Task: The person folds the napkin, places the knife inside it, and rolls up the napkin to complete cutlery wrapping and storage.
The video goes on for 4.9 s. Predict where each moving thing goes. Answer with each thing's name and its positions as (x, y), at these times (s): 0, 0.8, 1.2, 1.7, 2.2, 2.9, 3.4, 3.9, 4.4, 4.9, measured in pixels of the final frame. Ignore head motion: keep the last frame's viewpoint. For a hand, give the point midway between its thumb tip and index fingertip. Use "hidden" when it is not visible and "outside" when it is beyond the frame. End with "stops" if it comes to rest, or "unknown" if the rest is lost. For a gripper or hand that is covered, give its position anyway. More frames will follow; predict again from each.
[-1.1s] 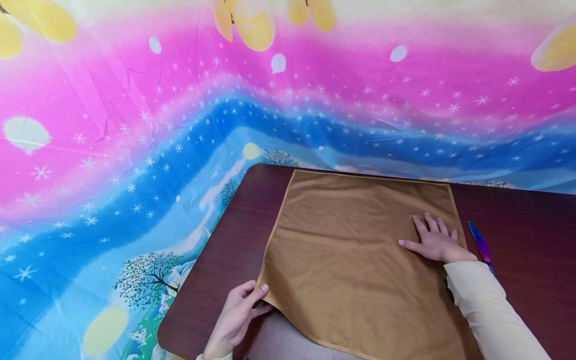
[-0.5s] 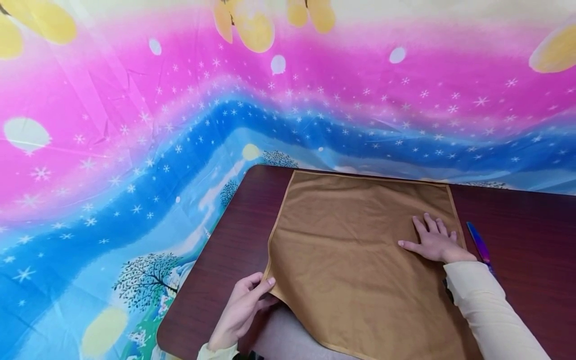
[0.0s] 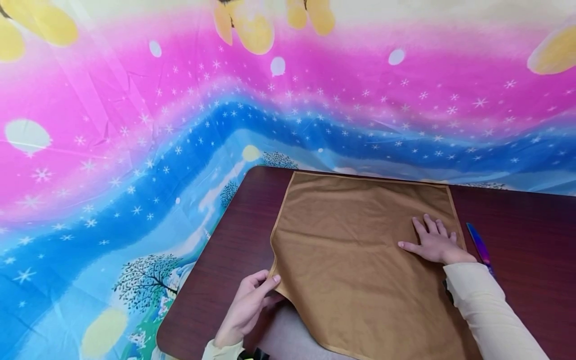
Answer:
left hand: (286, 280) (287, 275) (289, 271) (296, 266) (303, 260) (311, 257) (311, 255) stops

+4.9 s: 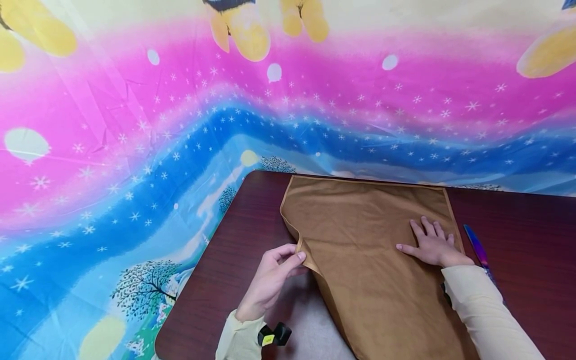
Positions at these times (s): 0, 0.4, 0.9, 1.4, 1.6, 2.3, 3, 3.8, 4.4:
brown satin napkin: (372, 256) (372, 256) (373, 256) (373, 255) (374, 256) (374, 256) (375, 258) (370, 278) (369, 284)
left hand: (310, 255) (311, 255) (313, 254) (312, 254) (312, 253) (317, 249) (322, 244) stops

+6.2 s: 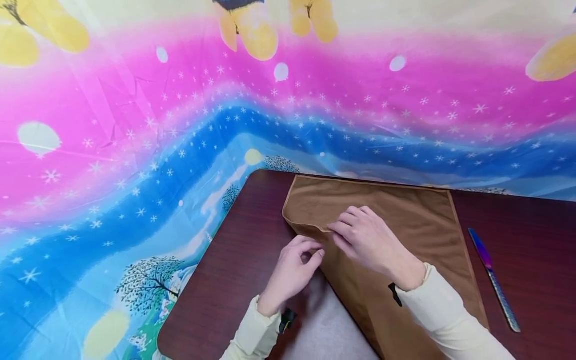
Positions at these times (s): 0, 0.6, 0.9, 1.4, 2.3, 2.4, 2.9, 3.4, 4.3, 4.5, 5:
brown satin napkin: (373, 280) (373, 274) (373, 271) (377, 267) (382, 262) (382, 261) (385, 258) (387, 255) (390, 251) (391, 250) (395, 248)
left hand: (327, 251) (332, 260) (335, 265) (340, 277) (341, 279) (341, 279) (341, 274) (343, 272) (346, 272) (348, 272) (353, 273)
right hand: (335, 232) (340, 227) (343, 224) (349, 222) (363, 212) (363, 211) (370, 206) (376, 200) (387, 193) (389, 189) (403, 191)

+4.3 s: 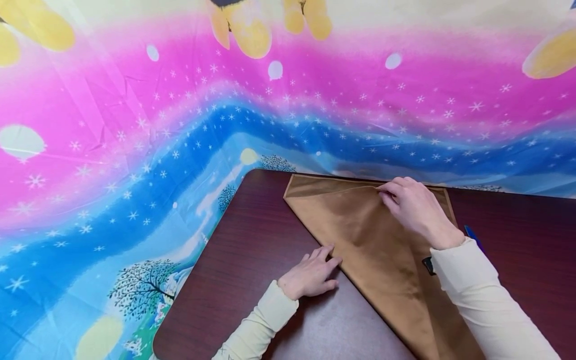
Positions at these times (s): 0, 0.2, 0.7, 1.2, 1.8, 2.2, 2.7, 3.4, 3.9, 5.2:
brown satin napkin: (387, 251) (388, 250) (392, 248) (395, 247) (399, 245) (404, 242) (408, 240) stops
left hand: (343, 272) (344, 272) (350, 273) (352, 272) (354, 269) (357, 267) (362, 265) (366, 264) unknown
right hand: (383, 192) (386, 188) (400, 190) (406, 190) (411, 185) (416, 180) (423, 178) (428, 175) (434, 174) (429, 196)

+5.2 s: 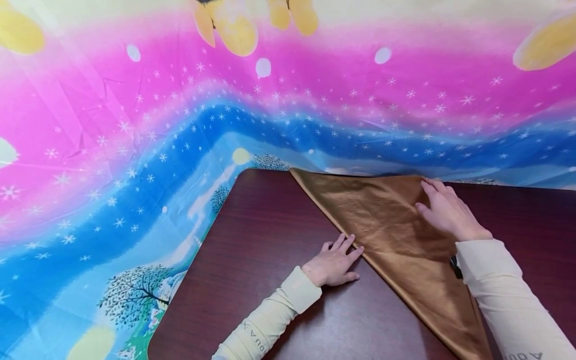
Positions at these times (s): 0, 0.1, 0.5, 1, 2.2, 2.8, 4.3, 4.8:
right hand: (423, 192) (423, 194) (425, 199) (426, 200) (426, 200) (422, 214) (400, 212) (397, 213)

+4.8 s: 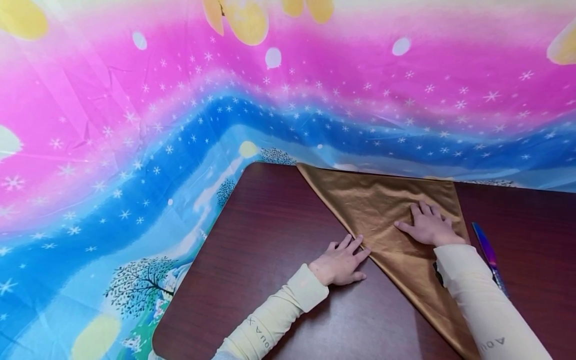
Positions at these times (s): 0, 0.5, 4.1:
left hand: (372, 264) (367, 253) (335, 235)

